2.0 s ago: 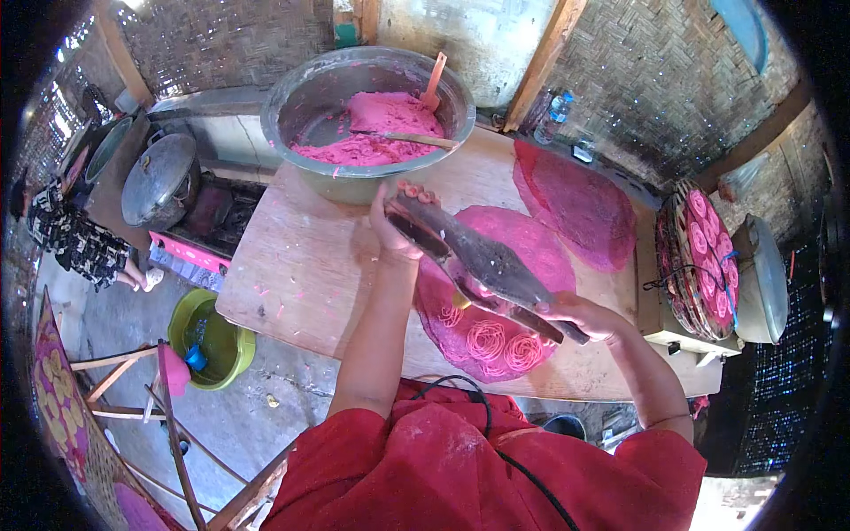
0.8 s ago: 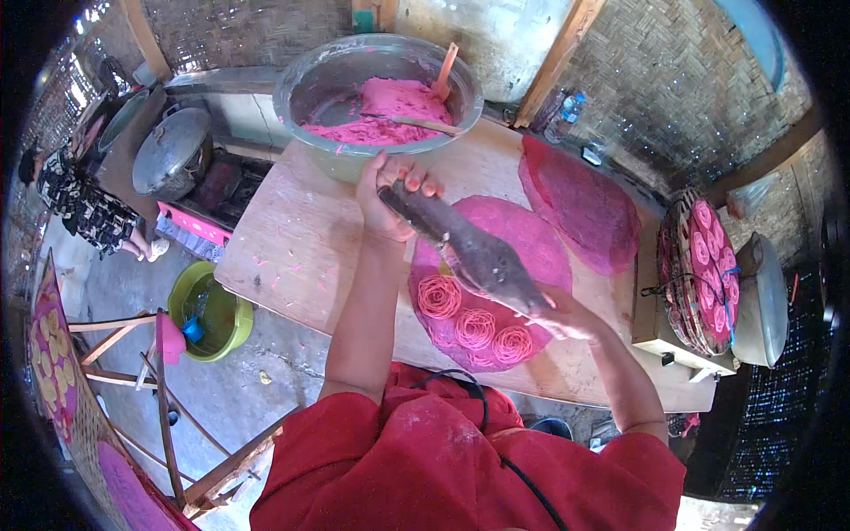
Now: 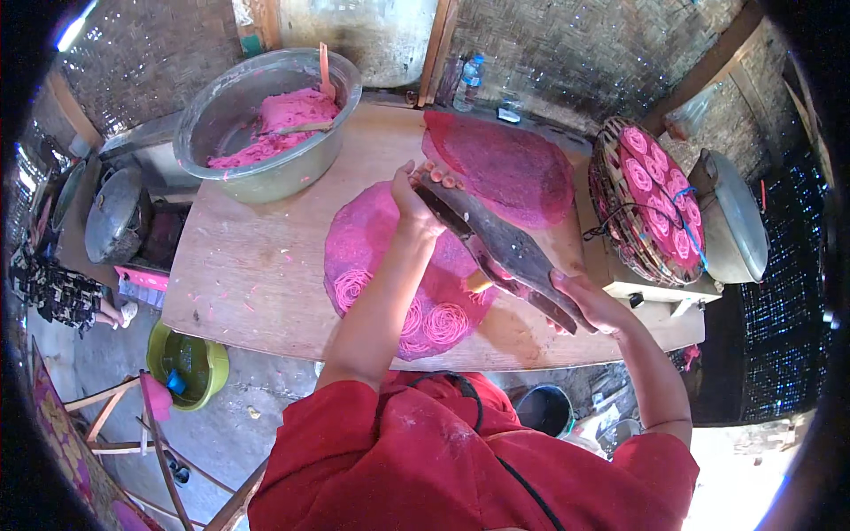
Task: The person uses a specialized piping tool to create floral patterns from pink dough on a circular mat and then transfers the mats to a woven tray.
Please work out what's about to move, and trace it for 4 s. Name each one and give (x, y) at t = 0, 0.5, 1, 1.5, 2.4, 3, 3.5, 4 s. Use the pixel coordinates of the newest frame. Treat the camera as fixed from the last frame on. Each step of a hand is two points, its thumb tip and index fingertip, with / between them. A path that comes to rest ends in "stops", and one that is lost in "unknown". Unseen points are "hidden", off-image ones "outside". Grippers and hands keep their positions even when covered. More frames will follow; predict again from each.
wooden press plunger with handles: (507, 247) (511, 246) (491, 237) (455, 236) (434, 237) (501, 216) (507, 207) (499, 217)
wooden press base with brass barrel: (487, 272) (490, 274) (472, 259) (443, 265) (428, 262) (492, 240) (500, 230) (494, 240)
left hand: (415, 160)/(425, 169) (412, 163)/(422, 172) (402, 149)/(409, 159) (356, 159)/(356, 170) (342, 181)/(345, 189) (420, 153)/(419, 164) (425, 146)/(422, 157) (421, 162)/(419, 172)
right hand: (557, 271)/(545, 307) (558, 274)/(549, 307) (539, 257)/(522, 288) (509, 248)/(505, 289) (478, 251)/(490, 281) (540, 226)/(542, 254) (550, 213)/(554, 246) (538, 222)/(543, 248)

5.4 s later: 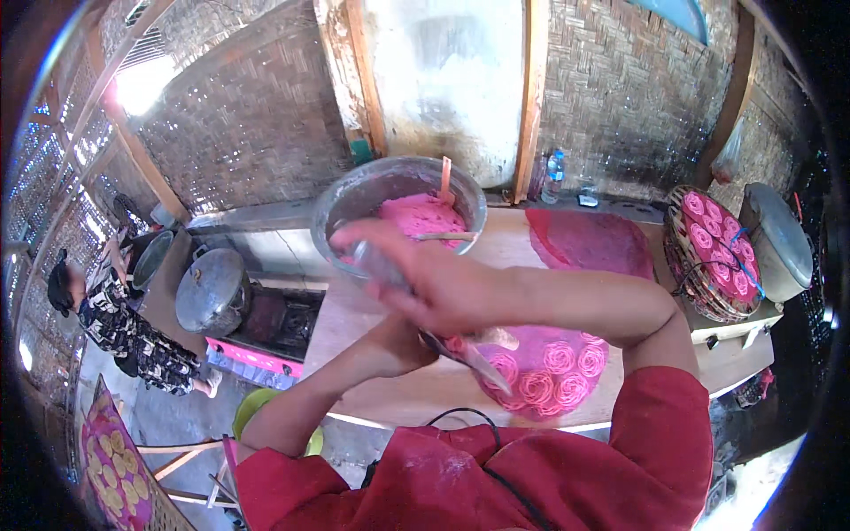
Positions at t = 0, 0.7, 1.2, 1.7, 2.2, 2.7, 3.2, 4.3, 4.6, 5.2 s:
wooden press plunger with handles: (405, 292) (230, 258) (289, 301) (284, 290) (282, 294) (266, 252) (251, 256) (258, 263) (263, 254) (251, 287)
wooden press base with brass barrel: (454, 348) (155, 290) (251, 294) (248, 291) (253, 262) (344, 208) (317, 188) (329, 198) (354, 207) (305, 212)
wooden-handled dough knife: (441, 236) (406, 236) (406, 184) (405, 209) (412, 224) (412, 173) (381, 169) (382, 191) (377, 199) (346, 239)
left hand: (439, 349)/(447, 330) (160, 274)/(163, 267) (278, 287)/(254, 273) (269, 284)/(240, 268) (278, 258)/(264, 243) (361, 211)/(353, 196) (336, 185)/(329, 174) (349, 200)/(343, 186) (362, 208)/(354, 188) (325, 211)/(313, 198)
right hand: (378, 305)/(346, 246) (414, 229)/(423, 224) (411, 188)/(414, 188) (414, 211)/(409, 211) (436, 213)/(430, 211) (450, 160)/(440, 158) (446, 170)/(419, 149) (435, 200)/(413, 179) (421, 203)/(388, 187) (390, 271)/(371, 233)

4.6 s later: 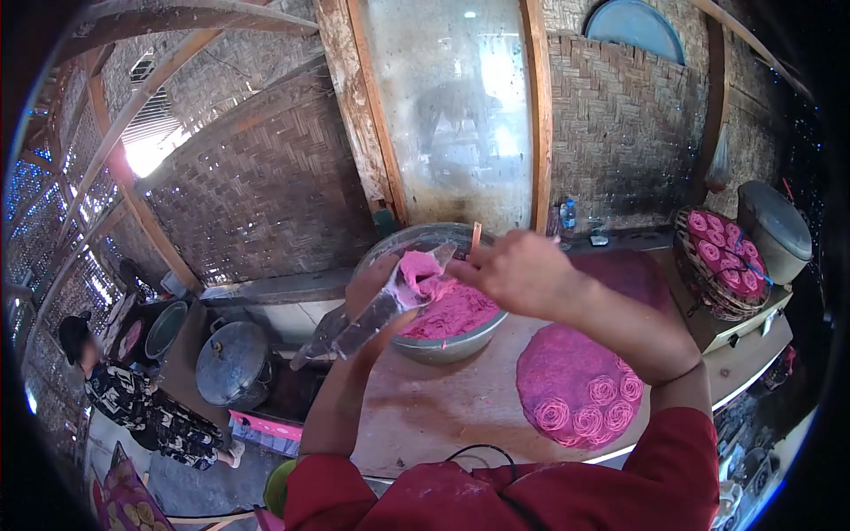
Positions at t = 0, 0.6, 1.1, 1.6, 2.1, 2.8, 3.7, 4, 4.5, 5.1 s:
wooden press plunger with handles: (323, 337) (306, 370) (303, 388) (338, 406) (488, 387) (505, 375) (644, 304) (634, 293) stops
wooden press base with brass barrel: (412, 284) (354, 291) (342, 306) (267, 388) (327, 399) (478, 421) (627, 313) (626, 316) (627, 313) (627, 309)
wooden-handled dough knife: (444, 276) (405, 316) (385, 336) (454, 304) (478, 303) stops
left hand: (420, 284)/(410, 265) (376, 289)/(361, 277) (356, 318)/(342, 309) (300, 377)/(285, 364) (346, 388)/(340, 379) (509, 446)/(514, 415) (626, 247)/(564, 229) (604, 246)/(576, 251) (594, 246)/(585, 258) (591, 249)/(582, 255)
right hand: (489, 276)/(455, 264) (454, 341)/(433, 308) (431, 352)/(412, 329) (467, 319)/(467, 305) (518, 382)/(507, 417) (546, 402)/(537, 353) (658, 382)/(650, 351) (664, 328)/(656, 342) (663, 325)/(658, 335) (665, 322)/(661, 328)

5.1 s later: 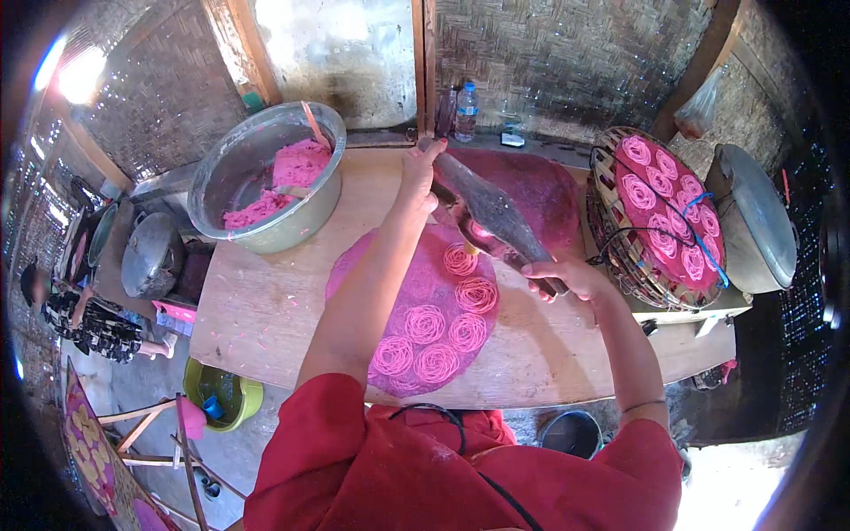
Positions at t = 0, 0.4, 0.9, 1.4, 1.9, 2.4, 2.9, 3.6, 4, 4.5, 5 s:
wooden press plunger with handles: (489, 210) (467, 215) (450, 201) (451, 186) (443, 201) (445, 230) (457, 239) (448, 243) (405, 261) (395, 265) (394, 268)
wooden press base with brass barrel: (475, 232) (453, 241) (439, 223) (441, 211) (437, 221) (435, 257) (445, 263) (439, 263) (395, 287) (391, 292) (391, 294)
left hand: (443, 140)/(433, 147) (422, 149)/(416, 155) (400, 144)/(397, 148) (386, 130)/(375, 137) (389, 153)/(379, 154) (386, 174)/(369, 184) (391, 182)/(375, 188) (392, 187)/(378, 195) (342, 205)/(322, 215) (322, 220)/(306, 230) (328, 229)/(312, 234)
right hand: (525, 270)/(525, 276) (504, 269)/(502, 278) (479, 228)/(479, 249) (481, 221)/(491, 241) (477, 228)/(487, 246) (489, 247)/(489, 280) (497, 260)/(506, 289) (488, 270)/(493, 284) (449, 267)/(450, 303) (439, 279)/(454, 309) (439, 282)/(460, 305)

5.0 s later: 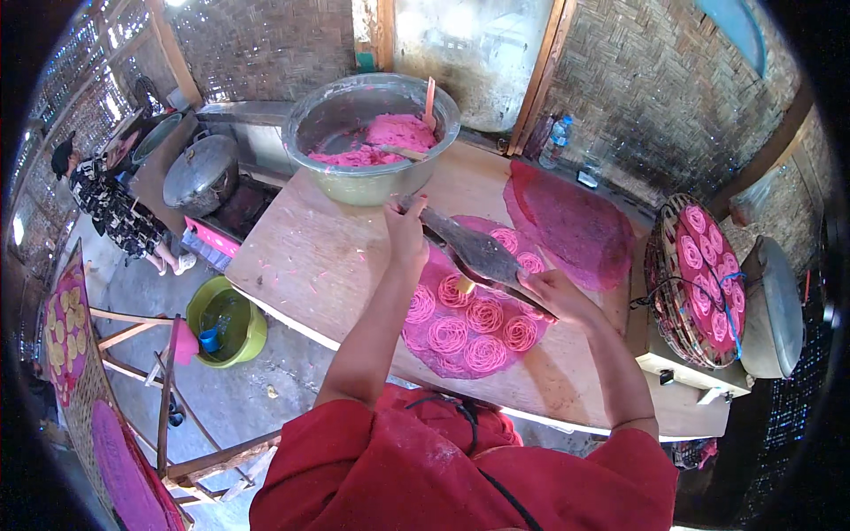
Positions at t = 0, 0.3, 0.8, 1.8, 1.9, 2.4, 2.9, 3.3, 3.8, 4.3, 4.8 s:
wooden press plunger with handles: (479, 251) (468, 245) (447, 227) (439, 225) (430, 226) (365, 230) (301, 239) (280, 151) (238, 97) (231, 181) (247, 168)
wooden press base with brass barrel: (469, 275) (460, 265) (435, 249) (435, 247) (426, 246) (365, 281) (377, 309) (307, 222) (155, 163) (203, 168) (218, 167)
wooden-handled dough knife: (397, 150) (397, 150) (397, 150) (397, 150) (397, 150) (397, 150) (397, 150) (397, 150) (387, 133) (378, 117) (355, 121)
left hand: (424, 197)/(405, 197) (412, 184)/(391, 181) (330, 183)/(357, 190) (329, 203)/(348, 209) (322, 203)/(342, 210) (388, 277)/(381, 243) (356, 307)/(349, 315) (304, 249)/(314, 231) (174, 152)/(172, 136) (229, 165)/(215, 152) (240, 158)/(222, 141)
right hand: (520, 275)/(527, 302) (508, 268)/(505, 286) (486, 224)/(489, 258) (473, 218)/(502, 247) (462, 220)/(490, 249) (441, 203)/(456, 241) (299, 264)/(269, 219) (272, 136)/(258, 103) (340, 53)/(338, 62) (398, 119)/(405, 123) (373, 130)/(378, 133)

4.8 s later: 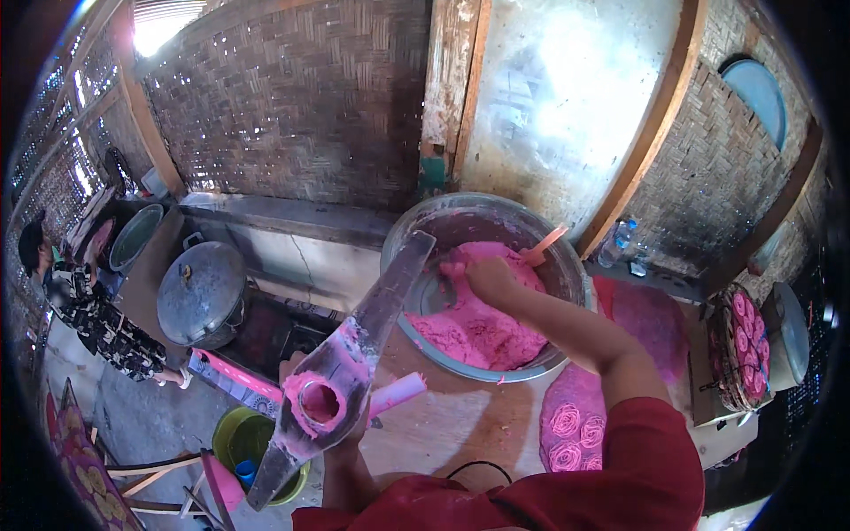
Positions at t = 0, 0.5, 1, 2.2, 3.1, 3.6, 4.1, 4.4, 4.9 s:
wooden press plunger with handles: (379, 400) (378, 398) (369, 402) (375, 403) (382, 403) (365, 410) (370, 405) (368, 408) (319, 415)
wooden press base with brass barrel: (319, 400) (318, 403) (303, 402) (312, 410) (323, 412) (304, 426) (309, 418) (311, 407) (416, 385)
wooden-handled dough knife: (454, 269) (437, 278) (438, 306) (452, 290) (476, 289) (489, 289) (458, 262) (467, 295) (554, 375)
left hand: (346, 376)/(309, 357) (347, 374)/(313, 354) (327, 377)/(302, 364) (353, 383)/(316, 368) (369, 389)/(323, 368) (350, 393)/(299, 370) (341, 390)/(295, 371) (352, 380)/(316, 371) (446, 380)/(423, 363)
right hand: (473, 277)/(475, 278) (463, 287)/(463, 285) (457, 306)/(451, 300) (481, 292)/(483, 292) (488, 261)/(490, 261) (512, 286)/(509, 281) (481, 266)/(483, 268) (510, 289)/(505, 284) (626, 377)/(600, 364)

